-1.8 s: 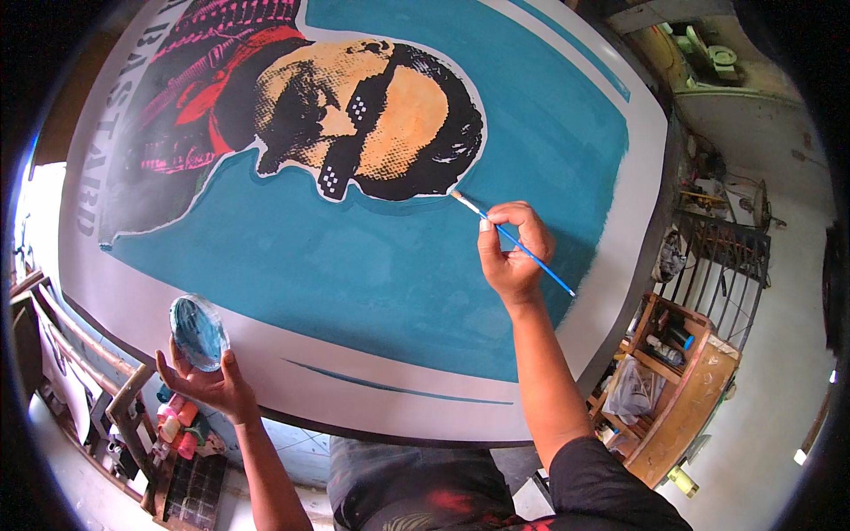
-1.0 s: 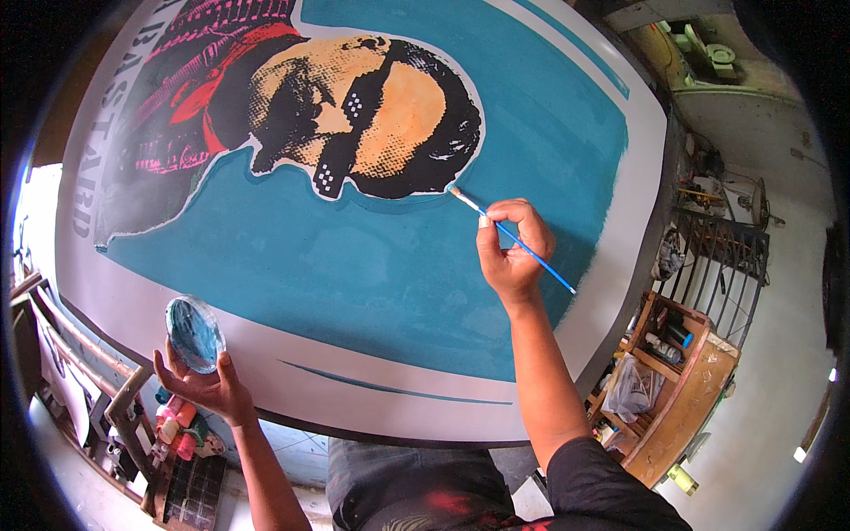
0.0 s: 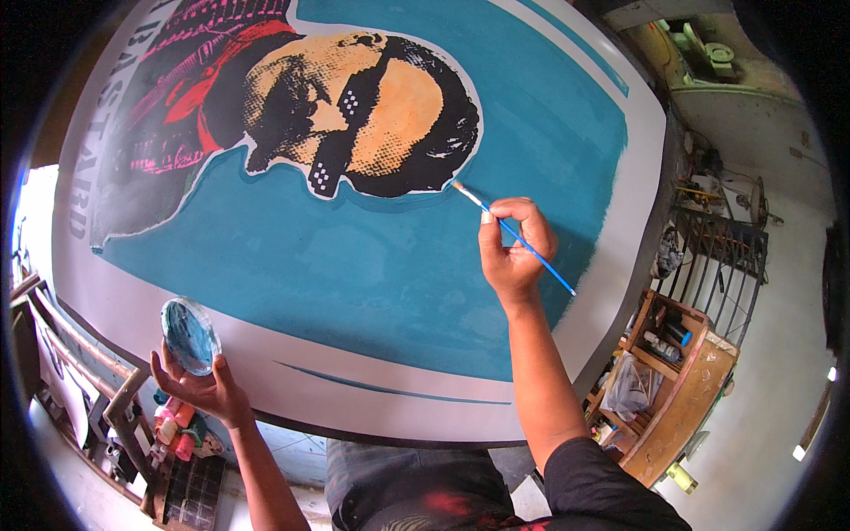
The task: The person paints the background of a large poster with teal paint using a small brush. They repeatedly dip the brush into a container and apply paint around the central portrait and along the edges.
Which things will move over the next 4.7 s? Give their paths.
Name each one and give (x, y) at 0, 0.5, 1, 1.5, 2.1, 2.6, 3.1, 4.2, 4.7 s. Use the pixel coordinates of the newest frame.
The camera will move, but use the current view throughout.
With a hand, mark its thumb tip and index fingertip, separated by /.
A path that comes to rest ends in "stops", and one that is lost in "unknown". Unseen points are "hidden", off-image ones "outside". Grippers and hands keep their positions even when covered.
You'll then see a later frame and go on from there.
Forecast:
small blue-handled paintbrush: (514, 236) (514, 234) (528, 217) (523, 223) (524, 224) (538, 215) (541, 198) (535, 208) (531, 229)
right hand: (488, 210)/(497, 212) (487, 210)/(498, 211) (497, 198)/(506, 198) (490, 204)/(502, 202) (492, 201)/(505, 201) (506, 195)/(516, 196) (509, 184)/(517, 183) (501, 192)/(512, 192) (498, 208)/(512, 206)

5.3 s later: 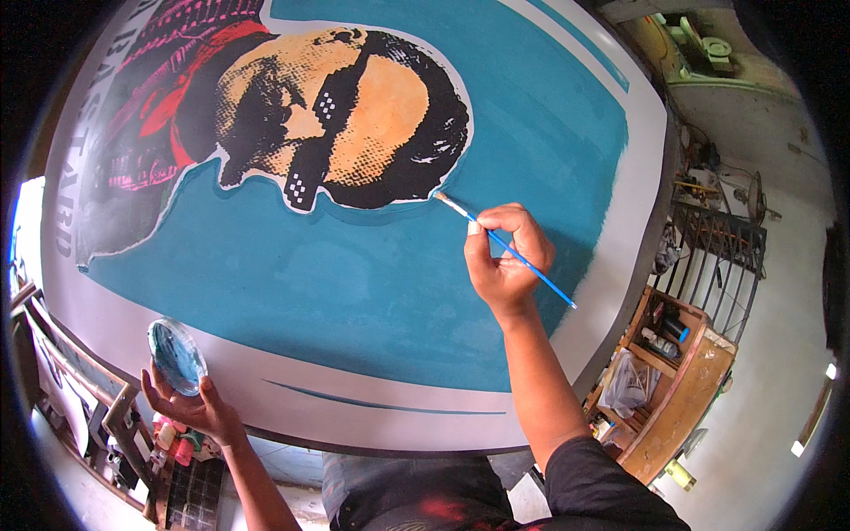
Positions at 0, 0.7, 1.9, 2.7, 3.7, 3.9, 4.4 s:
small blue-handled paintbrush: (506, 247) (517, 241) (543, 193) (538, 219) (506, 257) (505, 258) (517, 253)
right hand: (472, 222)/(486, 223) (484, 214)/(498, 217) (509, 175)/(514, 177) (508, 200)/(518, 200) (475, 234)/(487, 235) (473, 232)/(485, 233) (488, 233)/(497, 234)

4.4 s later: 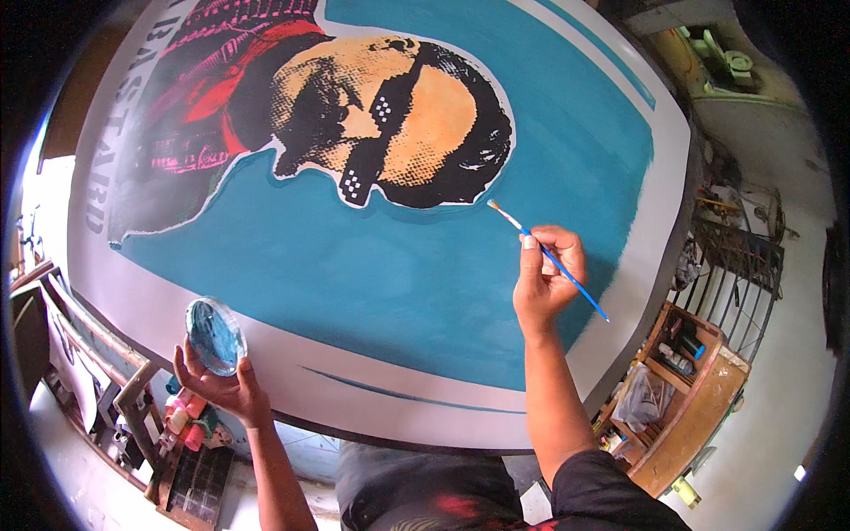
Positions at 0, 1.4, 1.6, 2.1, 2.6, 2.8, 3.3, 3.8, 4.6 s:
small blue-handled paintbrush: (550, 258) (454, 241) (451, 238) (454, 241) (470, 251) (550, 292) (639, 408) (642, 412) (705, 361)
round container of teal paint: (215, 337) (221, 336) (221, 337) (221, 336) (223, 332) (229, 322) (253, 359) (445, 426) (574, 430)
left hand: (242, 357)/(173, 349) (252, 360)/(179, 348) (251, 359)/(179, 348) (251, 359)/(178, 349) (254, 350)/(182, 343) (262, 337)/(192, 332) (281, 367)/(214, 375) (463, 431)/(408, 429) (585, 422)/(551, 457)
right hand: (524, 238)/(532, 239) (416, 221)/(429, 219) (415, 219)/(427, 217) (418, 222)/(429, 221) (434, 232)/(445, 230) (529, 279)/(531, 282) (628, 401)/(630, 399) (637, 407)/(637, 406) (700, 362)/(699, 359)

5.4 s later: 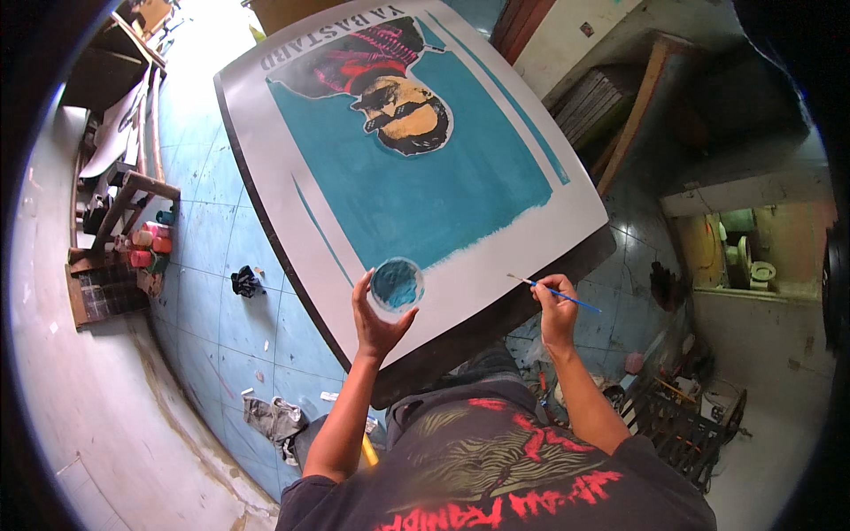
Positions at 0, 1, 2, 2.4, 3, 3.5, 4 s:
small blue-handled paintbrush: (555, 292) (464, 166) (474, 158) (480, 167) stops
round container of teal paint: (396, 285) (384, 175) (387, 174) (381, 176) stops
left hand: (416, 308)/(367, 274) (408, 188)/(351, 175) (411, 190)/(356, 173) (404, 191)/(346, 178) stops
right hand: (539, 284)/(540, 285) (446, 166)/(448, 164) (457, 155)/(458, 154) (463, 163)/(464, 158) stops

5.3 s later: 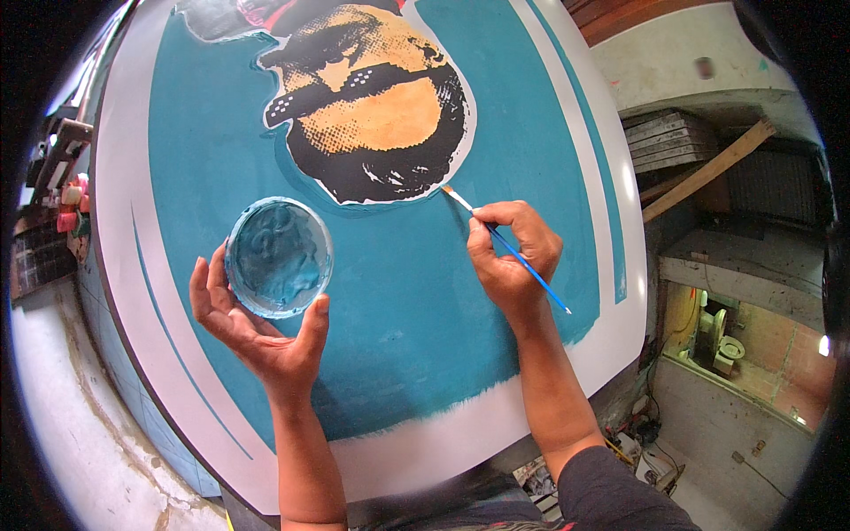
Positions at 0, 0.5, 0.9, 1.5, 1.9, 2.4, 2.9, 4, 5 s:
small blue-handled paintbrush: (509, 247) (513, 243) (516, 236) (473, 274) (425, 277) (424, 270) (405, 302) (443, 328) (425, 309)
round container of teal paint: (279, 258) (277, 259) (277, 260) (276, 258) (274, 258) (273, 258) (287, 253) (256, 249) (259, 248)
left hand: (321, 293)/(196, 263) (321, 295)/(194, 266) (320, 296)/(194, 266) (323, 295)/(195, 265) (325, 293)/(196, 265) (327, 294)/(199, 264) (342, 287)/(220, 254) (308, 273)/(190, 267) (309, 271)/(194, 262)
right hand: (481, 219)/(482, 216) (483, 216)/(487, 211) (487, 210)/(495, 203) (439, 246)/(445, 240) (393, 248)/(396, 242) (393, 241)/(396, 238) (363, 280)/(366, 276) (405, 307)/(407, 306) (388, 299)/(390, 296)

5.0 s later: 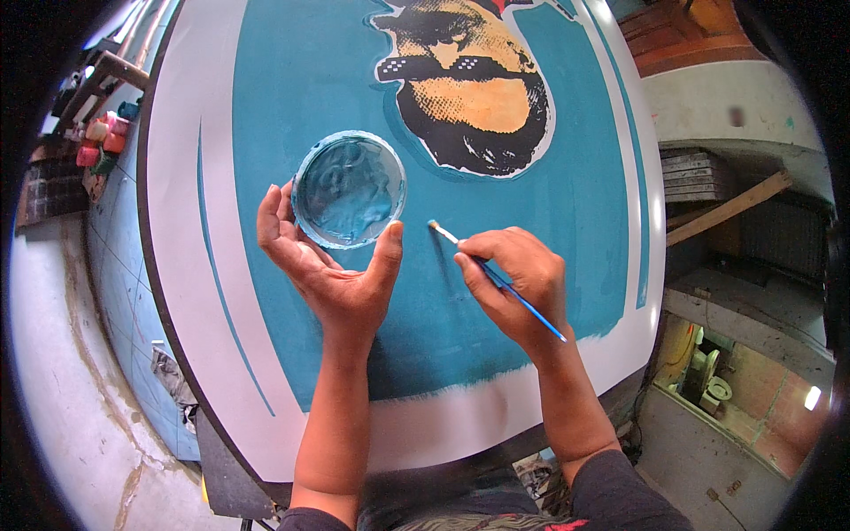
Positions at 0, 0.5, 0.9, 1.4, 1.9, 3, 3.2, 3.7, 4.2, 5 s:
small blue-handled paintbrush: (497, 279) (510, 275) (525, 337) (519, 342) (536, 330) (548, 274) (517, 242) (508, 244) (510, 230) (503, 234)
right hand: (462, 265)/(466, 262) (477, 260)/(483, 258) (497, 315)/(500, 316) (486, 330)/(492, 329) (498, 312)/(505, 312) (514, 248)/(518, 245) (483, 211)/(487, 207) (476, 214)/(480, 205) (477, 202)/(481, 196) (472, 208)/(475, 202)

